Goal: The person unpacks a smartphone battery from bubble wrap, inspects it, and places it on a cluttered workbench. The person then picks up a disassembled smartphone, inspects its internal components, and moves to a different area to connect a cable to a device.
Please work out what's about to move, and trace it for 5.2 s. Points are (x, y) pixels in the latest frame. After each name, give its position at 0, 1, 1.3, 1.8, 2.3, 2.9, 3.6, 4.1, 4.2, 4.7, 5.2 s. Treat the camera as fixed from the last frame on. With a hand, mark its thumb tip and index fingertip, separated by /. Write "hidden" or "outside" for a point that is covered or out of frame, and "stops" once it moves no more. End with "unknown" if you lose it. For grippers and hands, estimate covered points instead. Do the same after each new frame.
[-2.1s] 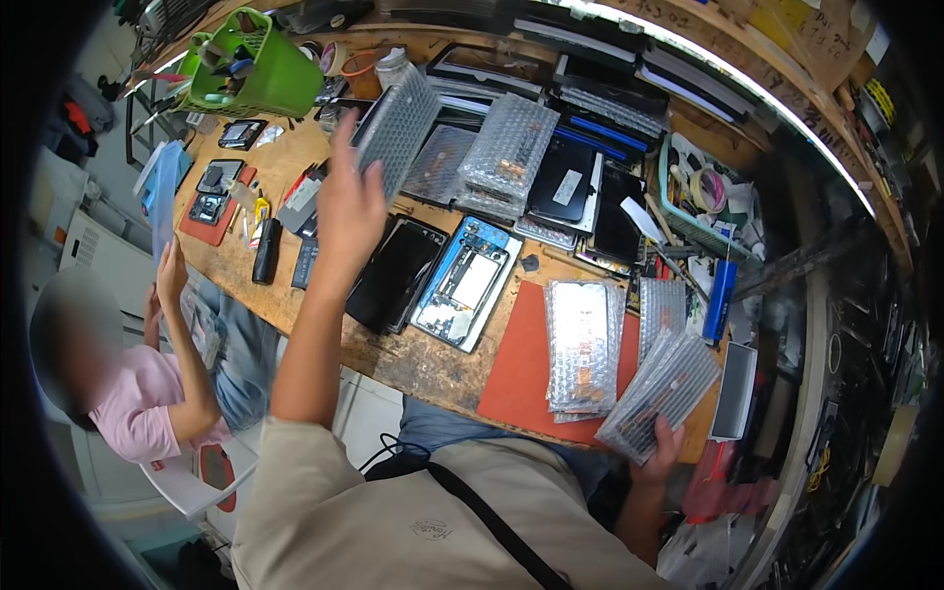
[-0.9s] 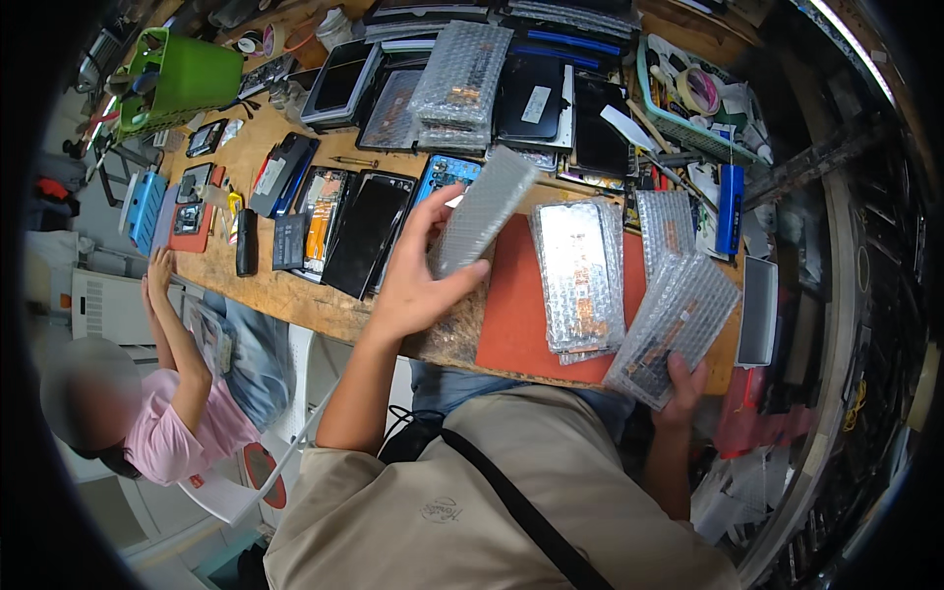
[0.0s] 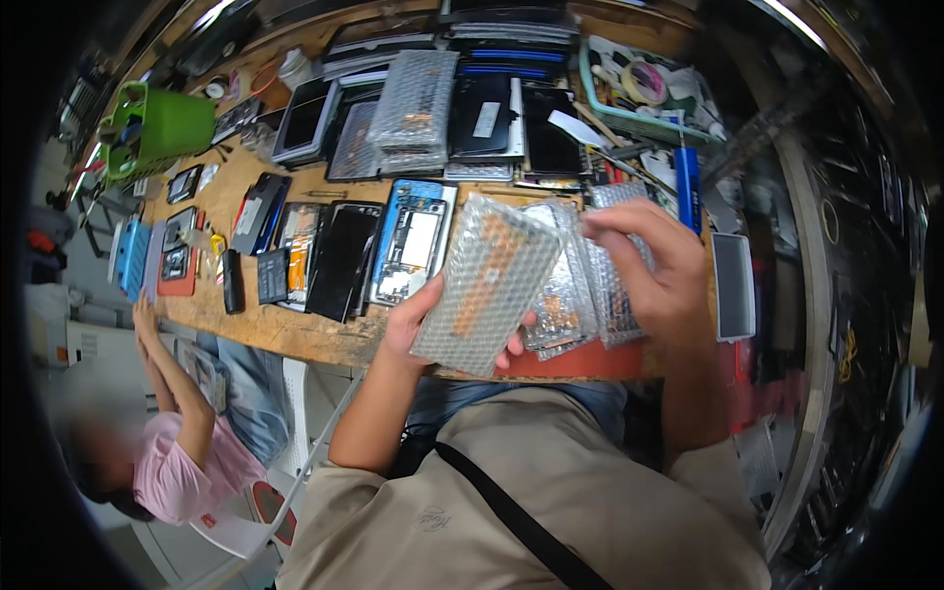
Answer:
bubble wrap sleeve: (485, 285) (492, 297) (531, 209) (431, 177) (421, 173) (436, 171) (507, 202) (518, 213) (527, 206) (505, 277) (533, 278)
silver phone screen with orange flex cable: hidden hidden hidden (506, 238) (497, 244) (490, 260) (526, 249) (524, 226) (531, 216) (507, 284) (536, 284)
left hand: (429, 269)/(508, 259) (456, 240)/(538, 258) (355, 200)/(497, 185) (363, 154)/(431, 106) (351, 155)/(423, 102) (372, 135)/(452, 100) (449, 150)/(543, 140) (472, 164)/(553, 156) (501, 180)/(574, 166) (498, 265)/(487, 248) (541, 300)/(485, 242)
right hand: (612, 235)/(599, 218) (578, 290)/(564, 276) (605, 241)/(589, 231) (566, 266)/(553, 276) (553, 296)/(539, 293) (527, 337)/(515, 326) (548, 311)/(532, 309) (566, 290)/(551, 299) (565, 289)/(557, 297) (652, 295)/(667, 280) (625, 298)/(659, 263)

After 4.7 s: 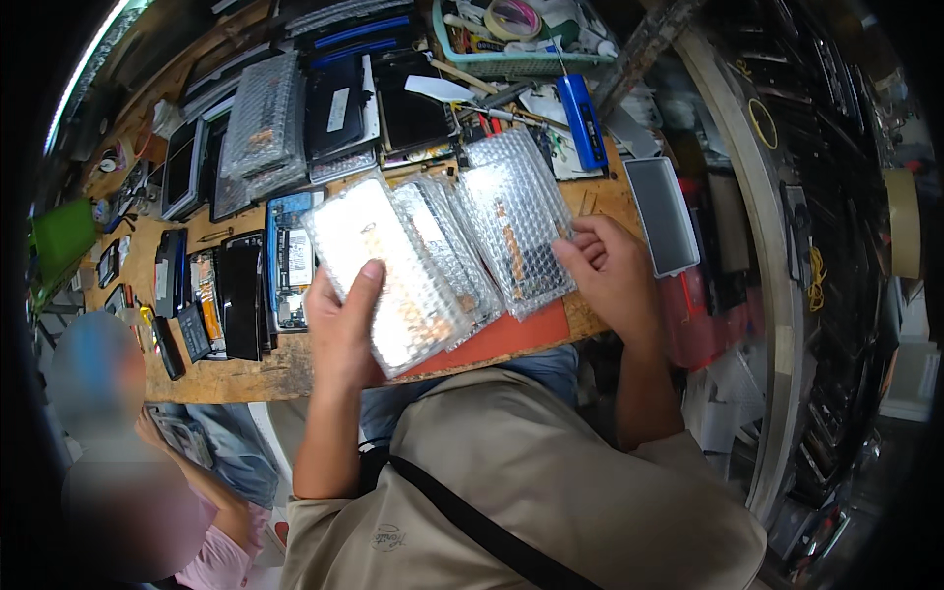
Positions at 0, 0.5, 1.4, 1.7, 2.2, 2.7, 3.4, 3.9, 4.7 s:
bubble wrap sleeve: (386, 273) (418, 264) hidden hidden hidden hidden hidden hidden hidden
silver phone screen with orange flex cable: (391, 280) (422, 270) hidden hidden hidden hidden hidden hidden hidden
bubble-wrapped phone screens: (516, 236) (506, 238) (412, 252) (420, 268) (422, 257) (423, 257) (425, 257) hidden hidden
phone screen with yellow protective film: hidden hidden (493, 220) (493, 220) (499, 231) (506, 236) (525, 192) (405, 266) (416, 261)
left hand: (371, 265)/(363, 247) (433, 286)/(358, 242) (338, 267)/(295, 228) (396, 297)/(330, 260) (428, 267)/(350, 223) unknown
right hand: (560, 247)/(574, 226) (529, 258)/(560, 210) (461, 260)/(462, 237) (527, 244)/(532, 223) (536, 241)/(544, 215) (513, 254)/(512, 242) (538, 197)/(489, 203) (502, 220)/(511, 199) (527, 249)/(545, 227)

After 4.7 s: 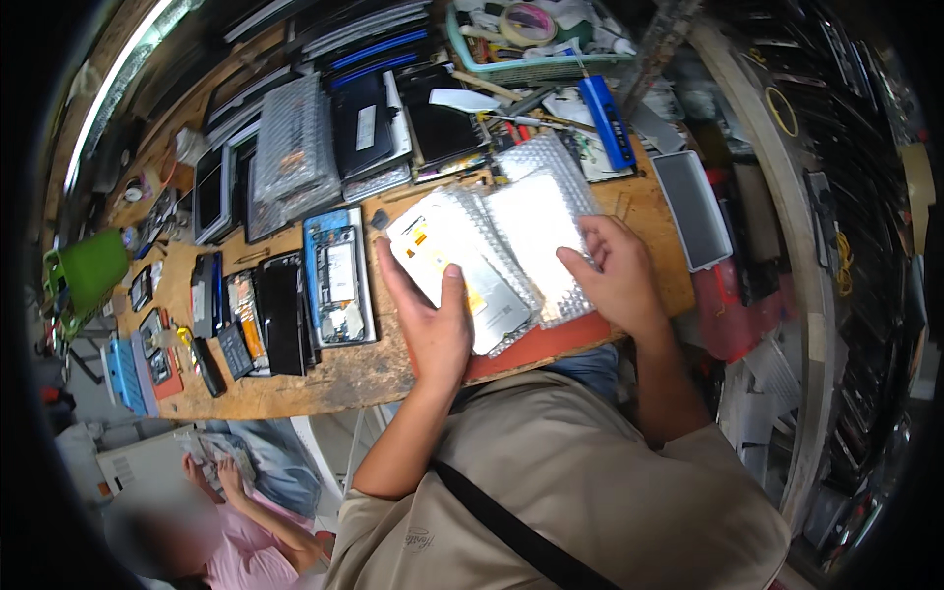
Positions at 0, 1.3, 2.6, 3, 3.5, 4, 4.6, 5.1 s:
bubble-wrapped phone screen: (543, 243) (453, 269) hidden hidden hidden hidden hidden hidden
bubble-wrapped screen with dark flex cable: hidden hidden (537, 214) (539, 213) (541, 220) (470, 268) (469, 306) (469, 306)
bubble wrap sleeve: hidden hidden (455, 264) (455, 264) (452, 266) (289, 230) (418, 206) (348, 200)
gray phone screen with black and orange flex cable: hidden hidden hidden hidden hidden (299, 232) (425, 212) (421, 241)
left hand: (452, 269)/(384, 241) (430, 286)/(381, 243) (383, 272)/(395, 237) (416, 267)/(400, 232) (418, 262)/(412, 267) (283, 262)/(272, 240) (326, 208)/(322, 187) (247, 204)/(284, 154)
right hand: (564, 254)/(580, 230) (569, 251)/(571, 228) (580, 178)/(554, 163) (583, 178)/(554, 163) (591, 192)/(574, 180) (517, 246)/(515, 222) (506, 253)/(493, 240) (494, 265)/(484, 260)

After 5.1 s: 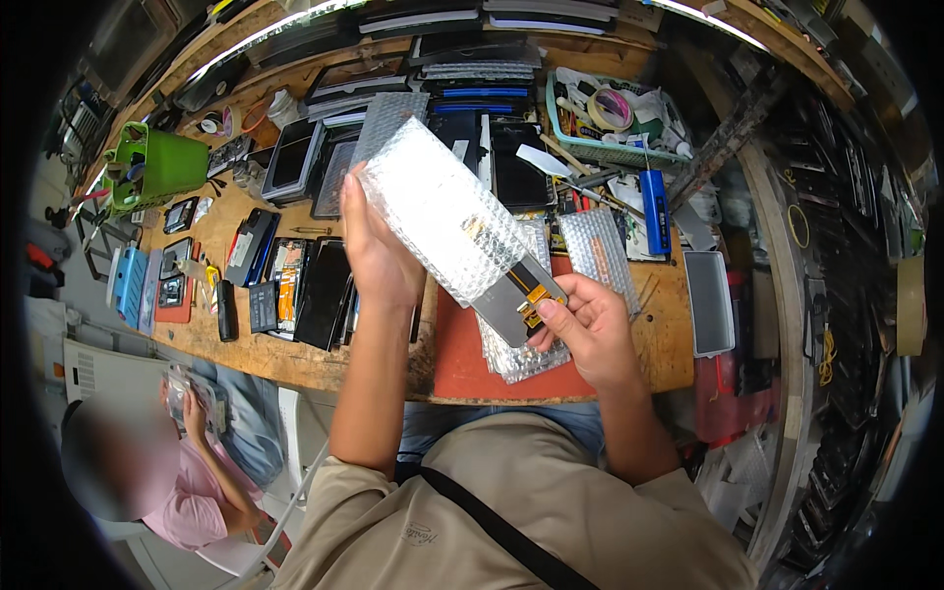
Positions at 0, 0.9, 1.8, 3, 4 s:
bubble wrap sleeve: (440, 211) (398, 201) (412, 207) (346, 195) (422, 218)
gray phone screen with black and orange flex cable: (487, 265) (483, 283) (489, 281) (520, 266) (458, 241)
left hand: (351, 180)/(392, 153) (348, 201)/(414, 144) (366, 196)/(429, 150) (322, 190)/(366, 155) (387, 214)/(465, 172)
right hand: (542, 301)/(533, 296) (536, 321)/(530, 317) (546, 331)/(533, 299) (580, 322)/(568, 288) (543, 327)/(562, 283)

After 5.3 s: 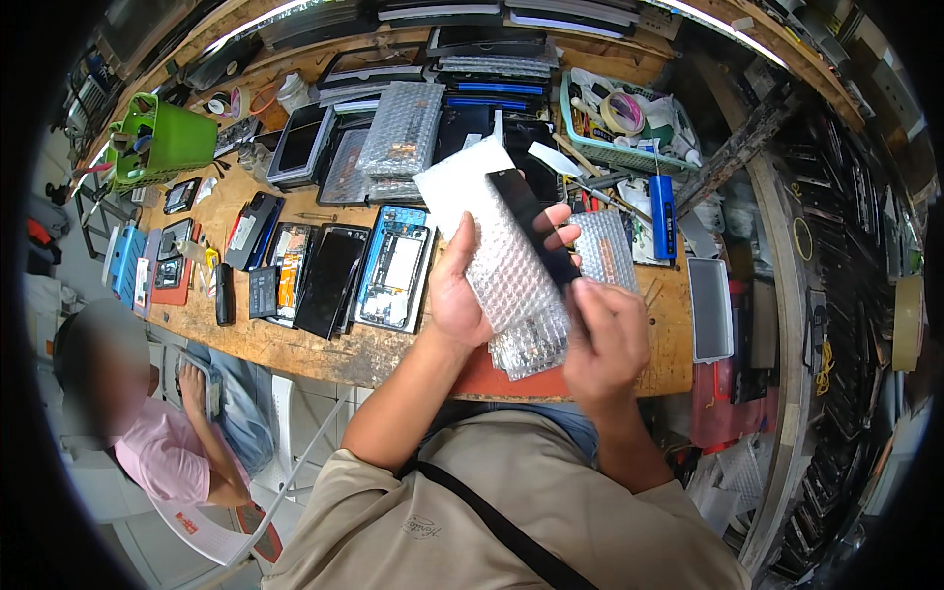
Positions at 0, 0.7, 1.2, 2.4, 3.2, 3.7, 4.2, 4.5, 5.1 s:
bubble wrap sleeve: (487, 233) (413, 204) (411, 206) (421, 214) (401, 248) (401, 223) (528, 260) (575, 254) (562, 291)
gray phone screen with black and orange flex cable: (540, 243) (562, 266) (558, 266) (523, 275) (471, 300) (463, 271) (522, 272) (572, 260) (559, 294)
left hand: (458, 211)/(532, 188) (377, 195)/(416, 155) (333, 214)/(406, 156) (391, 213)/(432, 155) (326, 272)/(430, 197) (389, 242)/(460, 216) (510, 326)/(553, 280) (459, 276)/(463, 205) (509, 320)/(453, 252)
right hand: (576, 313)/(577, 285) (603, 312)/(601, 282) (597, 314)/(597, 285) (575, 312)/(568, 287) (492, 312)/(489, 324) (503, 331)/(497, 310) (537, 335)/(537, 294) (606, 303)/(590, 281) (588, 300)/(604, 256)

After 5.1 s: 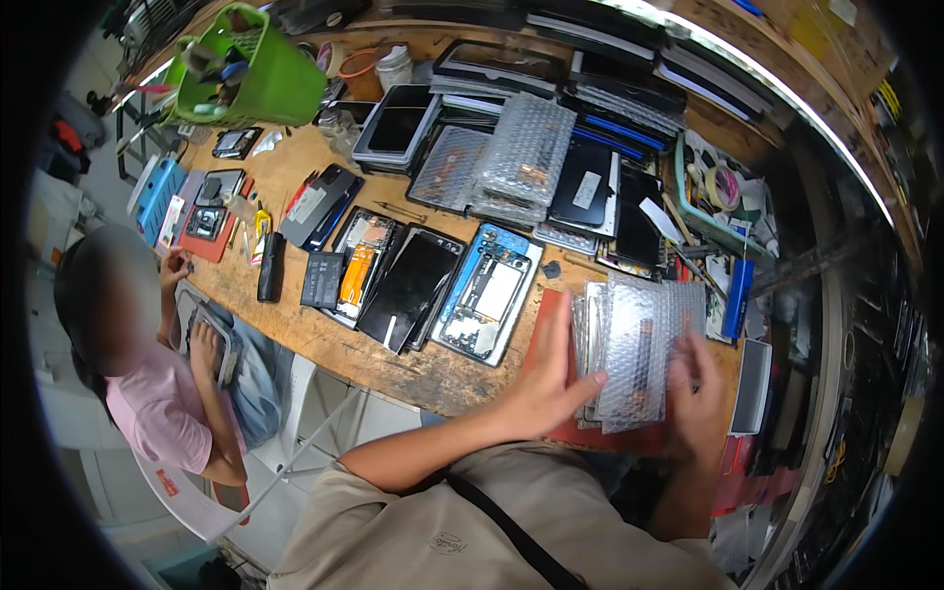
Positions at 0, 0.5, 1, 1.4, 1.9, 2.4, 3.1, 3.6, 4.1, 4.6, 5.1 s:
left hand: (599, 374)/(558, 293) (478, 147)/(477, 136) (483, 117)/(469, 99) (500, 125)/(487, 107) (500, 122)/(492, 101) (507, 130)/(493, 101) (498, 133)/(481, 109) (487, 125)/(456, 102) (491, 125)/(470, 99) (492, 130)/(483, 94) (496, 126)/(485, 92)
right hand: (669, 367)/(688, 328) (563, 161)/(571, 146) (503, 97)/(476, 52) (503, 79)/(490, 40) (503, 83)/(486, 39) (502, 94)/(455, 31) (502, 94)/(458, 33) (504, 94)/(456, 36) (504, 90)/(458, 35) (507, 94)/(465, 34) (507, 92)/(465, 30)

